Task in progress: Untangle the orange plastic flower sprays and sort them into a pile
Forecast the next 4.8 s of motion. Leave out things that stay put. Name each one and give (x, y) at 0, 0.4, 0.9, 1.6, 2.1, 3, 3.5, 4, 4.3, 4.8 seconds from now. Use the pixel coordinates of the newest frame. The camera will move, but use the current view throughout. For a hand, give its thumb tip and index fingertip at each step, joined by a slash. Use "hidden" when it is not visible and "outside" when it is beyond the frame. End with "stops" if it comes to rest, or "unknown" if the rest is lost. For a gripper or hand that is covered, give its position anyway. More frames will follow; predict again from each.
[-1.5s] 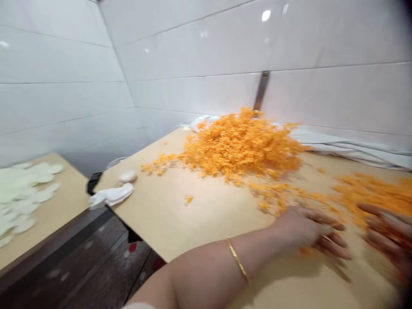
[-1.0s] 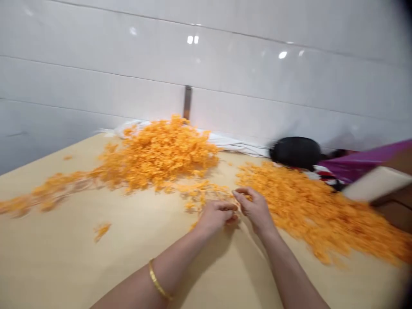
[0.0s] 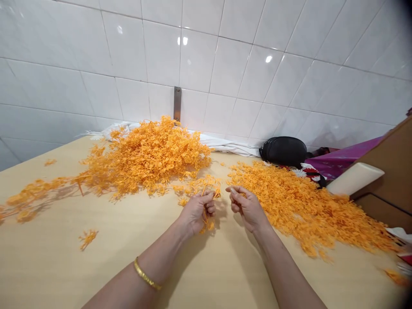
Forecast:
orange plastic flower spray: (203, 196) (205, 196) (209, 199) (202, 195) (201, 195) (207, 219) (204, 217) (205, 214) (208, 212) (203, 213)
left hand: (218, 194)/(211, 197) (222, 198)/(216, 203) (218, 190)/(213, 201) (217, 196)/(215, 202) (218, 201)/(217, 207) (227, 208)/(227, 211) (225, 208)/(217, 216) (225, 209)/(219, 216) (230, 207)/(222, 215) (220, 209)/(217, 216)
right hand: (230, 189)/(228, 192) (221, 194)/(223, 200) (224, 193)/(227, 203) (216, 197)/(220, 204) (242, 182)/(241, 182) (262, 180)/(263, 189) (236, 188)/(235, 188) (243, 184)/(245, 189) (251, 181)/(254, 188) (279, 184)/(286, 192)

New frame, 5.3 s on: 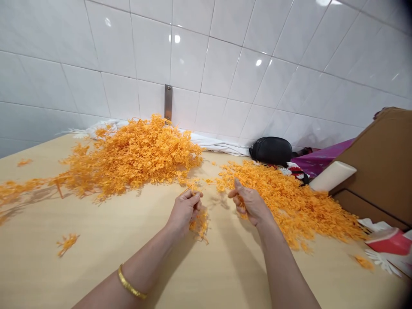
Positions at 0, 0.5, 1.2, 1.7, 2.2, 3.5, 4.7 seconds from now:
orange plastic flower spray: (199, 220) (204, 216) (197, 227) (192, 227) (189, 225) (186, 226) (188, 231)
left hand: (203, 193)/(202, 197) (209, 193)/(204, 196) (208, 197)/(204, 192) (210, 195)/(209, 194) (205, 193)/(202, 194) (211, 198)/(208, 202) (214, 207)/(213, 211)
right hand: (235, 182)/(234, 195) (222, 185)/(224, 187) (207, 196)/(206, 198) (205, 198)/(207, 201) (202, 201)/(203, 202) (234, 181)/(231, 182) (216, 202)/(218, 207)

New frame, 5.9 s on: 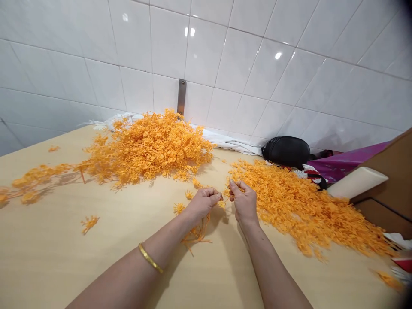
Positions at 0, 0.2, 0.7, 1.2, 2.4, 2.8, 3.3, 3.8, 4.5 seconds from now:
orange plastic flower spray: (198, 223) (190, 222) (196, 222) (186, 213) (200, 227) (199, 224) (203, 232) (208, 233) (207, 236)
left hand: (225, 195)/(218, 203) (216, 192)/(212, 200) (217, 195)/(214, 197) (227, 208)/(227, 215) (205, 198)/(200, 202) (207, 183)/(204, 186) (213, 192)/(208, 191) (221, 189)/(221, 196) (207, 185)/(209, 183)
right hand: (232, 179)/(234, 188) (257, 177)/(258, 187) (218, 192)/(219, 199) (275, 179)/(274, 181) (219, 201)/(219, 204) (213, 203)/(217, 207) (220, 190)/(221, 196) (218, 192)/(212, 188) (213, 192)/(209, 195)

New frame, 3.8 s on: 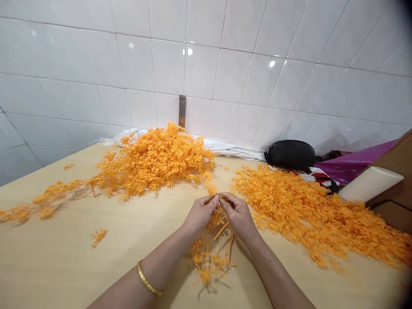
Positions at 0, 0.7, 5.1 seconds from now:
orange plastic flower spray: (212, 244) (212, 247) (209, 254)
left hand: (223, 198)/(224, 204) (210, 194)/(211, 192) (224, 206)/(220, 208)
right hand: (220, 201)/(215, 197) (215, 201)/(212, 204) (287, 204)/(272, 194)

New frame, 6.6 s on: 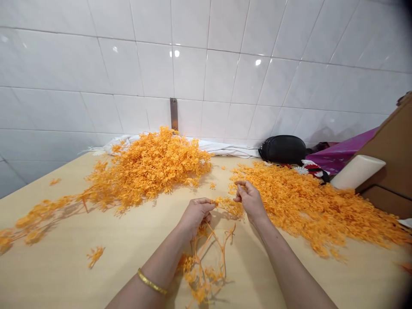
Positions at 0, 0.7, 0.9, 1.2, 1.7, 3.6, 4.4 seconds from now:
orange plastic flower spray: (206, 253) (210, 258) (208, 259) (208, 261) (208, 261) (207, 275) (206, 282)
left hand: (217, 206)/(212, 208) (222, 208)/(218, 213) (220, 206)/(217, 211) (222, 208)/(225, 208) (212, 199)/(213, 201) (220, 201)/(217, 210) (218, 200)/(221, 210)
right hand: (237, 184)/(236, 185) (259, 181)/(258, 190) (269, 181)/(271, 186) (232, 193)/(229, 194) (266, 178)/(265, 186) (215, 200)/(215, 204) (252, 182)/(251, 191)

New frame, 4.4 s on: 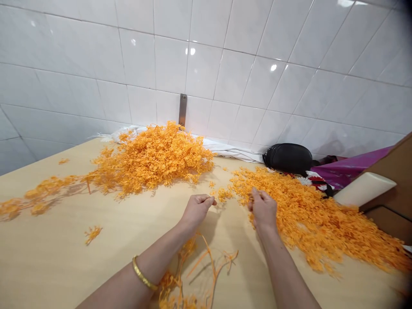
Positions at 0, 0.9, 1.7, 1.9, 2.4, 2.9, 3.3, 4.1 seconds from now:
orange plastic flower spray: (195, 275) (192, 276) (192, 275) (191, 275) (187, 256) (200, 227) (206, 215) (205, 217)
left hand: (216, 198)/(217, 208) (215, 203)/(215, 213) (223, 201)/(224, 208) (226, 200)/(226, 209) (201, 186)/(203, 187) (194, 174)/(198, 180) (215, 199)/(213, 200) (217, 198)/(212, 201)
right hand: (252, 185)/(250, 193) (251, 185)/(256, 194) (226, 187)/(227, 198) (234, 184)/(231, 192) (226, 193)/(229, 190) (217, 199)/(217, 207) (225, 192)/(226, 200) (217, 199)/(215, 188)

